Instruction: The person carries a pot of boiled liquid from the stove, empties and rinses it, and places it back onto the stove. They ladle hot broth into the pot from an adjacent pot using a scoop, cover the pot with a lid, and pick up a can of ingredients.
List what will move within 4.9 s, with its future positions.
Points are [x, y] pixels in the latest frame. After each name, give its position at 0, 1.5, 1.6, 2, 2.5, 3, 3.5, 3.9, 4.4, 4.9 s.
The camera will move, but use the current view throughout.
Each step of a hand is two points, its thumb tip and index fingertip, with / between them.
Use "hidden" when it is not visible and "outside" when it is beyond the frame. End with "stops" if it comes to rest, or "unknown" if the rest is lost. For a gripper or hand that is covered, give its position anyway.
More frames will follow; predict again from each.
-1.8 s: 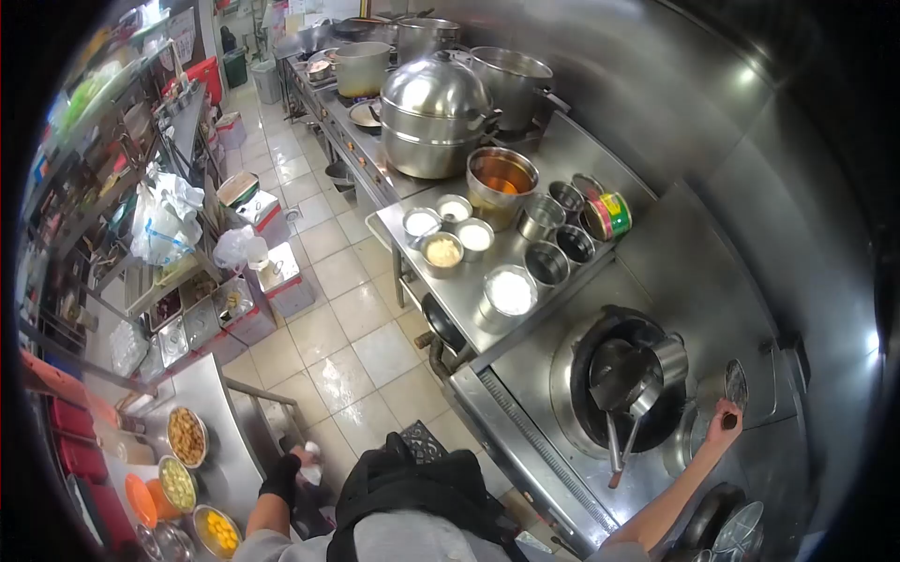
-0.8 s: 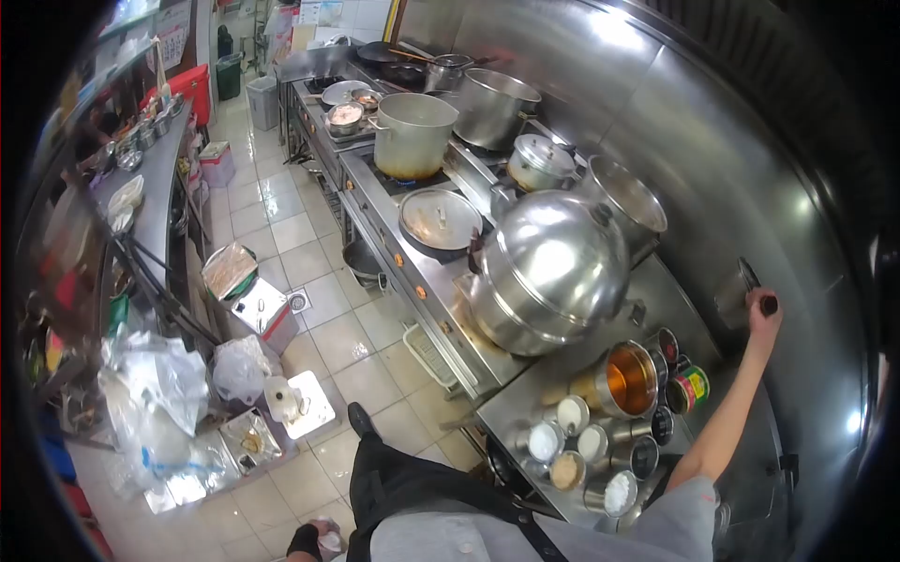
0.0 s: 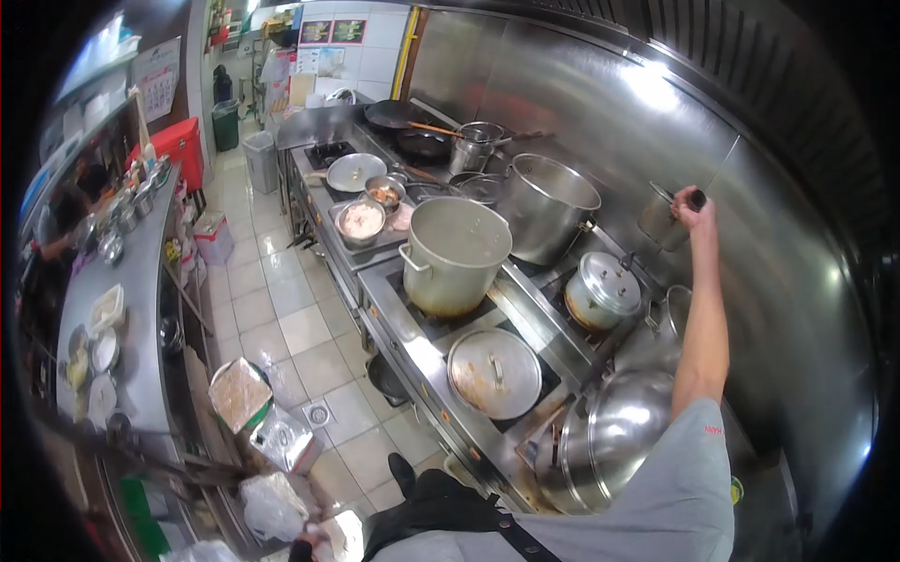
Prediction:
steel water scoop with dark handle: [662, 219] [763, 295] [787, 346] [806, 457] [783, 554] hidden hidden outside outside hidden
left hand: [331, 531]/[325, 528] outside/[365, 561] outside outside outside outside unknown
right hand: [694, 188]/[687, 192] [779, 257]/[779, 260] [809, 309]/[808, 314] [835, 443]/[831, 438] unknown

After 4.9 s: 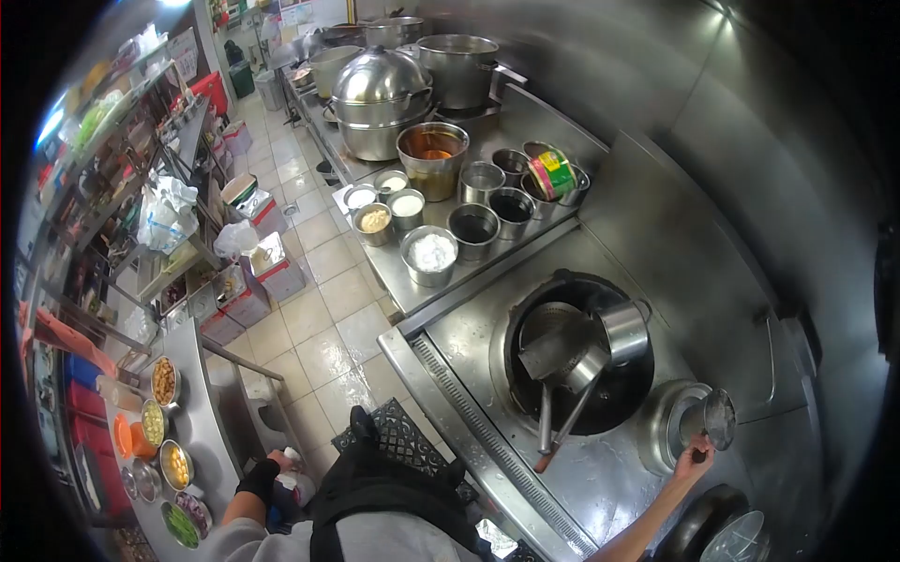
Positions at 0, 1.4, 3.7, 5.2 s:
steel water scoop with dark handle: [709, 420] [445, 23] hidden outside
flat stained aluminum pot lid: [341, 105] [341, 105] hidden [336, 54]
white cloth: [290, 464] [241, 315] hidden [288, 58]
left hand: [296, 465]/[287, 464] [248, 307]/[246, 315] unknown
right hand: [710, 440]/[708, 434] [457, 2]/[457, 4] unknown

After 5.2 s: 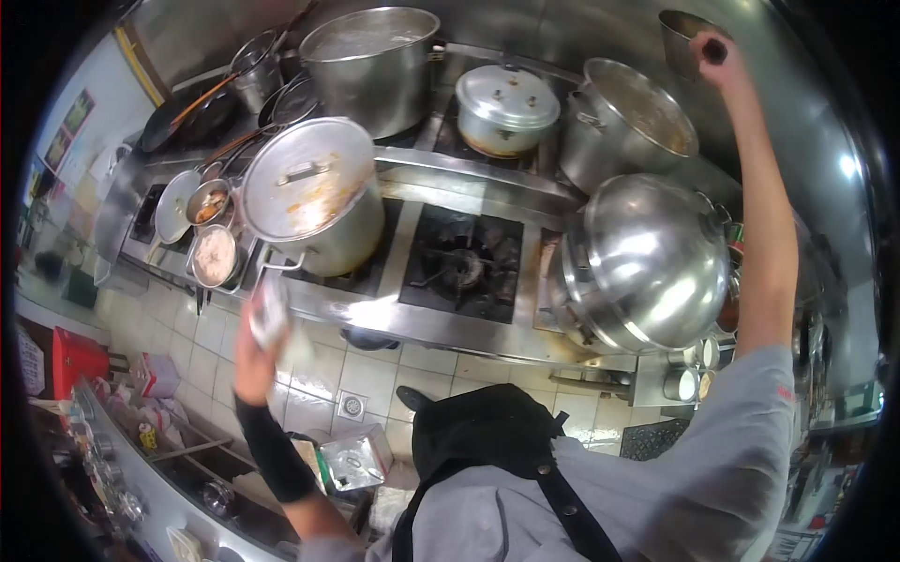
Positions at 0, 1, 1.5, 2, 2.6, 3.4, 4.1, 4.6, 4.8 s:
steel water scoop with dark handle: [689, 42] [830, 288] [825, 315] [833, 350] [808, 327] [794, 311] [811, 321] [819, 323] [819, 320]
white cloth: [273, 315] [572, 508] [623, 546] [674, 471] hidden hidden [716, 505] [677, 521] [648, 522]
left hand: [284, 331]/[269, 296] [576, 508]/[574, 503] [622, 537]/[618, 535] [677, 467]/[672, 463] [705, 517]/[700, 519] [730, 498]/[725, 500] [719, 502]/[714, 503] [682, 519]/[677, 518] [651, 518]/[646, 519]
right hand: [706, 34]/[704, 35] [833, 283]/[831, 282] [826, 305]/[826, 301] [825, 356]/[825, 356] [803, 335]/[802, 336] [793, 319]/[794, 321] [813, 329]/[810, 326] [826, 328]/[823, 324] [830, 321]/[829, 320]

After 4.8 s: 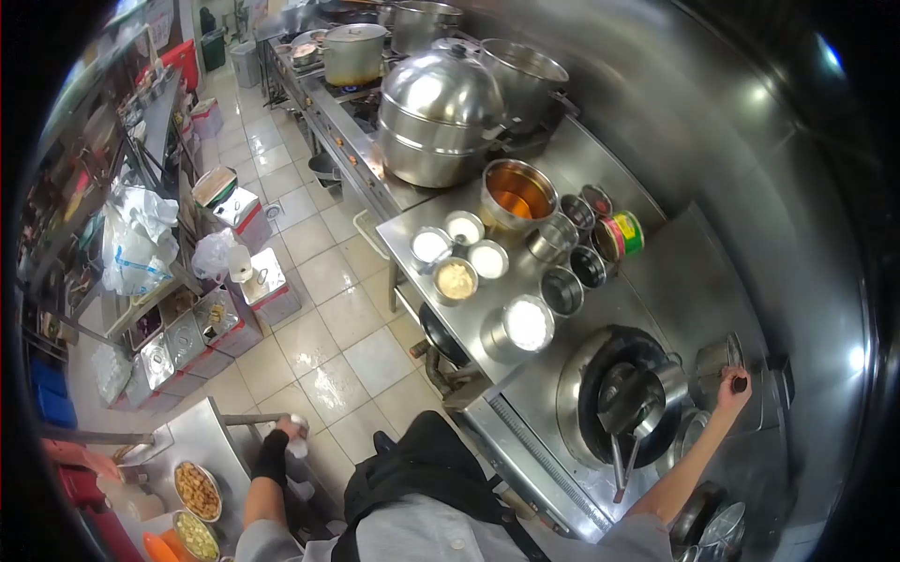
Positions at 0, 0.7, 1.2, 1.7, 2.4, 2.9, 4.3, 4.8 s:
steel water scoop with dark handle: [719, 361] [616, 102] [540, 43] [523, 27] [620, 87] [738, 358] [691, 440] [702, 442]
white cloth: [298, 436] [261, 367] [268, 314] [268, 291] [283, 388] [309, 409] outside outside
left hand: [304, 434]/[301, 433] [267, 366]/[272, 367] [272, 311]/[274, 313] [275, 286]/[276, 290] [286, 381]/[293, 383] [314, 399]/[312, 401] outside outside
right hand: [744, 371]/[741, 371] [645, 103]/[636, 105] [554, 29]/[557, 32] [522, 33]/[525, 31] [637, 85]/[638, 85] [757, 352]/[757, 342] [678, 454]/[680, 454] [696, 453]/[696, 454]

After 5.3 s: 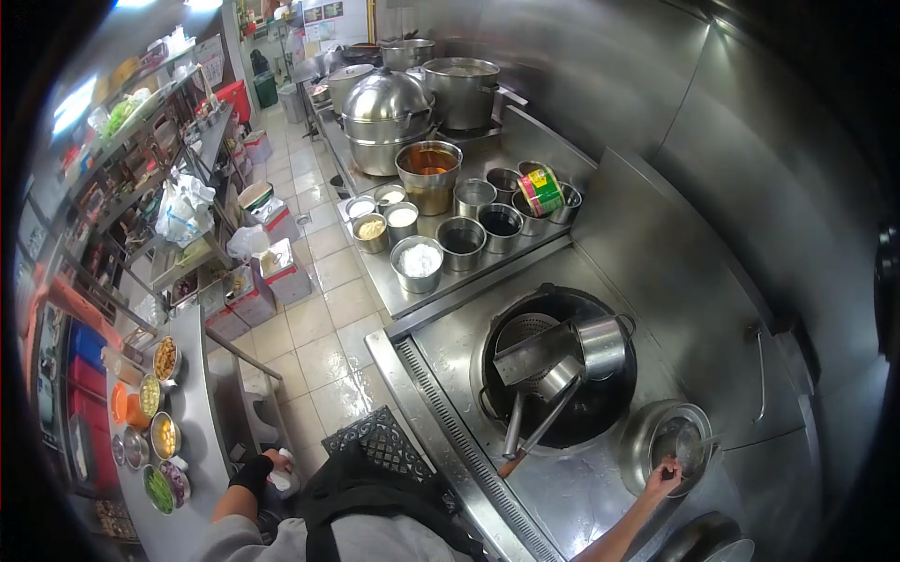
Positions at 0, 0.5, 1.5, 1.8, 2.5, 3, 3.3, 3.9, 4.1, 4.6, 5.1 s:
steel water scoop with dark handle: [678, 447] [661, 420] [451, 71] [415, 43] [391, 26] [390, 31] [387, 27] hidden hidden hidden [418, 37]
white cloth: [281, 471] [263, 451] [252, 306] [241, 280] [272, 207] [292, 161] [317, 143] stops
left hand: [292, 469]/[286, 470] [266, 449]/[270, 450] [255, 303]/[260, 306] [244, 272]/[250, 275] [273, 202]/[274, 207] [295, 155]/[295, 160] [318, 139]/[318, 142] unknown
right hand: [678, 462]/[676, 460] [683, 433]/[682, 434] [471, 54]/[473, 58] [427, 23]/[429, 27] [391, 12]/[391, 13] [388, 22]/[389, 22] [386, 28]/[385, 27] unknown

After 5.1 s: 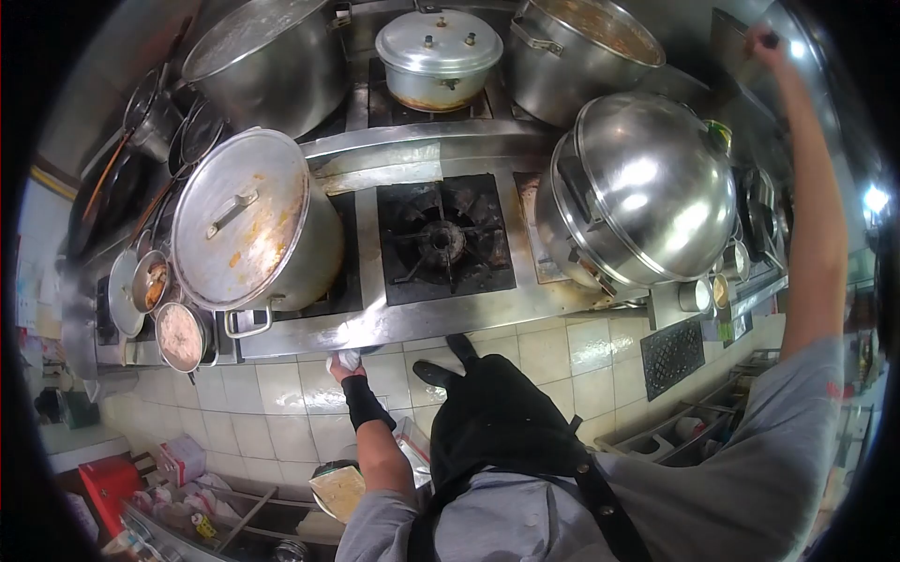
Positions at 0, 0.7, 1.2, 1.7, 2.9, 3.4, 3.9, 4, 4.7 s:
steel water scoop with dark handle: [731, 46] [791, 153] [827, 252] [820, 330] [739, 142] [664, 126] [750, 200] [750, 200] hidden
white cloth: [346, 360] [417, 394] [563, 388] [549, 430] [643, 407] [677, 423] [642, 445] [633, 446] [579, 428]
left hand: [331, 351]/[334, 343] [407, 382]/[406, 380] [569, 385]/[564, 383] [557, 420]/[550, 418] [647, 402]/[637, 408] [680, 417]/[677, 421] [642, 439]/[635, 444] [634, 443]/[627, 445] [569, 421]/[568, 423]
right hand: [768, 28]/[763, 25] [821, 156]/[806, 149] [845, 266]/[835, 255] [829, 345]/[821, 335] [762, 154]/[748, 153] [690, 138]/[688, 142] [785, 203]/[777, 193] [788, 255]/[780, 248] [651, 376]/[642, 372]

